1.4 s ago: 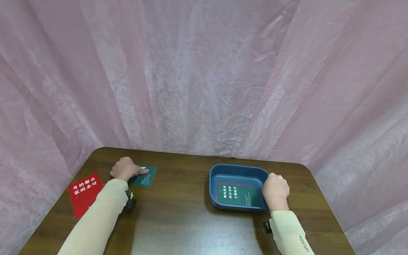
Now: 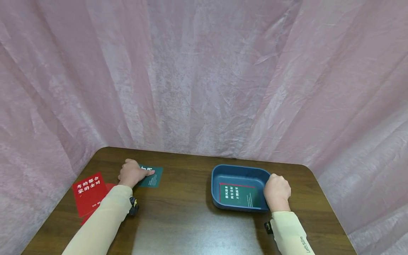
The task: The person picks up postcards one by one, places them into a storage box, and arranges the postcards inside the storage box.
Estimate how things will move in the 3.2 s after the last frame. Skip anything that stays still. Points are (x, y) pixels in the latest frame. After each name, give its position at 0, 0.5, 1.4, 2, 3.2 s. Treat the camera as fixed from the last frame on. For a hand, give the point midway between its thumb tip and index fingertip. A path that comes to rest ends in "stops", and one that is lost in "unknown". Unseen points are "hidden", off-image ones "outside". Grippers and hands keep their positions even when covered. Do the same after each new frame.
green postcard with four large white characters: (148, 176) (158, 180) (168, 180) (177, 170) (196, 158)
left hand: (143, 169) (149, 172) (158, 166) (168, 158) (184, 149)

